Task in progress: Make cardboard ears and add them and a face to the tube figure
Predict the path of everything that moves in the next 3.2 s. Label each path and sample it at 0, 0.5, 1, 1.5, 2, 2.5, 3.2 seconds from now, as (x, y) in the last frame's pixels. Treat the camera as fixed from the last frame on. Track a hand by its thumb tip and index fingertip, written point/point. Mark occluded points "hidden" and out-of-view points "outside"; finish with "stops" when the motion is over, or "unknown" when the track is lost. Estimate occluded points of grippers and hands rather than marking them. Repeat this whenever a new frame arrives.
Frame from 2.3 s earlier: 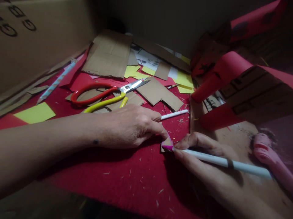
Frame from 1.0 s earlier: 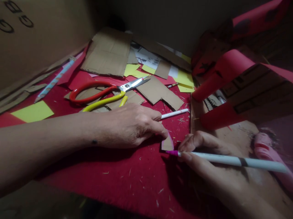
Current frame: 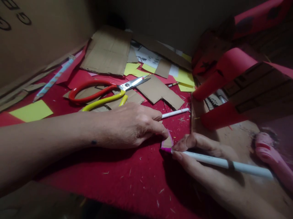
white marker with pink tip: (217, 162) (217, 161) (219, 162) (231, 158) (229, 159) (222, 160) (225, 160)
right hand: (173, 149)/(178, 159) (173, 149)/(178, 158) (176, 153)/(184, 162) (182, 145)/(189, 155) (179, 143)/(186, 156) (177, 145)/(181, 154) (178, 148)/(182, 158)

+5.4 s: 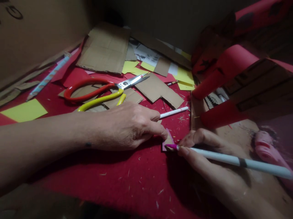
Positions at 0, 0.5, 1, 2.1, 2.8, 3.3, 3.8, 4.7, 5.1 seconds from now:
white marker with pink tip: (229, 160) (234, 157) (226, 156) (222, 154) (220, 154) (229, 152) (218, 156) (243, 148) (229, 157)
left hand: (156, 133)/(166, 140) (152, 141)/(165, 149) (157, 146)/(168, 148) (158, 140)/(165, 146) (159, 140)/(163, 147) (157, 140)/(162, 146) (156, 140)/(163, 147) (154, 133)/(152, 140) (159, 138)/(161, 143)
right hand: (179, 146)/(183, 157) (182, 142)/(189, 153) (179, 139)/(184, 150) (178, 139)/(180, 148) (175, 141)/(179, 148) (181, 137)/(187, 146) (177, 140)/(178, 146) (190, 137)/(199, 145) (180, 146)/(185, 152)

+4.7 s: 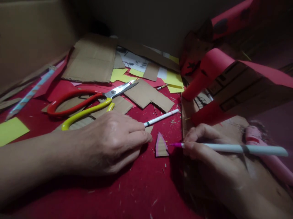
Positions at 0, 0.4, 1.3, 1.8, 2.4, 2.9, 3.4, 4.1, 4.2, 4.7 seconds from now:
white marker with pink tip: (229, 148) (217, 158) (215, 158) (214, 161) (228, 147) (226, 153) (223, 156) (224, 157) stops
left hand: (143, 142)/(143, 148) (147, 146)/(152, 150) (147, 148)/(155, 151) (147, 148)/(151, 151) (146, 149)/(150, 154) (145, 159)/(168, 155) (147, 157)/(167, 151) (146, 158)/(163, 153) (146, 158)/(165, 152) (145, 159)/(163, 153)
right hand: (181, 141)/(189, 149) (171, 151)/(176, 158) (172, 152)/(176, 161) (171, 159)/(175, 165) (180, 142)/(193, 150) (176, 148)/(191, 158) (175, 149)/(183, 155) (174, 153)/(182, 158) (175, 154)/(184, 159) (176, 155)/(187, 164)

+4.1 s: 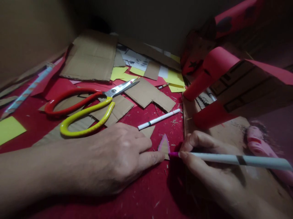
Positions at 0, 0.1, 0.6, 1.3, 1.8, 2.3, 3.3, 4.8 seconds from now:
right hand: (176, 154)/(185, 159) (177, 155)/(187, 160) (179, 156)/(190, 165) (178, 157)/(185, 163) (177, 157)/(192, 163) (178, 158)/(191, 164) (178, 154)/(192, 161) (180, 151)/(187, 160)

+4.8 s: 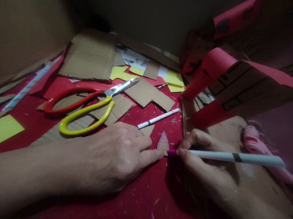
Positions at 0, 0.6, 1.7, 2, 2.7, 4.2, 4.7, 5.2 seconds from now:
white marker with pink tip: (225, 156) (224, 154) (224, 154) (219, 152) (230, 148) (186, 152) (170, 152) (166, 156)
left hand: (149, 156)/(166, 149) (148, 157)/(164, 150) (146, 157)/(167, 151) (146, 157)/(164, 152) (148, 158)/(167, 153) (146, 139)/(136, 129) (140, 136)/(129, 132) (141, 139)/(127, 142)
right hand: (179, 150)/(186, 158) (178, 146)/(184, 154) (178, 141)/(184, 152) (176, 139)/(181, 149) (182, 138)/(190, 147) (167, 163)/(168, 136) (167, 155)/(154, 140) (166, 155)/(150, 145)

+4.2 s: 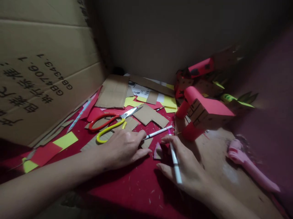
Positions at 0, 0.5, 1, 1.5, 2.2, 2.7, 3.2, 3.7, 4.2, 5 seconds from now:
white marker with pink tip: (174, 157) (164, 157) (162, 160) (167, 147) (203, 159) (188, 156) (187, 158) (185, 161) stops
cardboard triangle ear with pink edges: (157, 151) hidden hidden hidden (164, 140) stops
plain cardboard triangle ear: (147, 144) (147, 144) (147, 144) (147, 144) (153, 156) (153, 155) (154, 158) (153, 156) stops
left hand: (148, 148)/(141, 141) (143, 146)/(136, 143) (144, 148)/(135, 149) (149, 152)/(139, 150) (151, 161)/(152, 151) (134, 162)/(151, 148) (137, 168)/(155, 153) (140, 167)/(154, 150) stops
right hand: (162, 166)/(161, 145) (162, 160)/(152, 148) (161, 160)/(150, 151) (166, 145)/(159, 142) (178, 144)/(176, 143) (165, 149)/(167, 150) (163, 149)/(166, 153) (163, 149)/(164, 155) (161, 148)/(163, 154) (161, 151)/(164, 157)

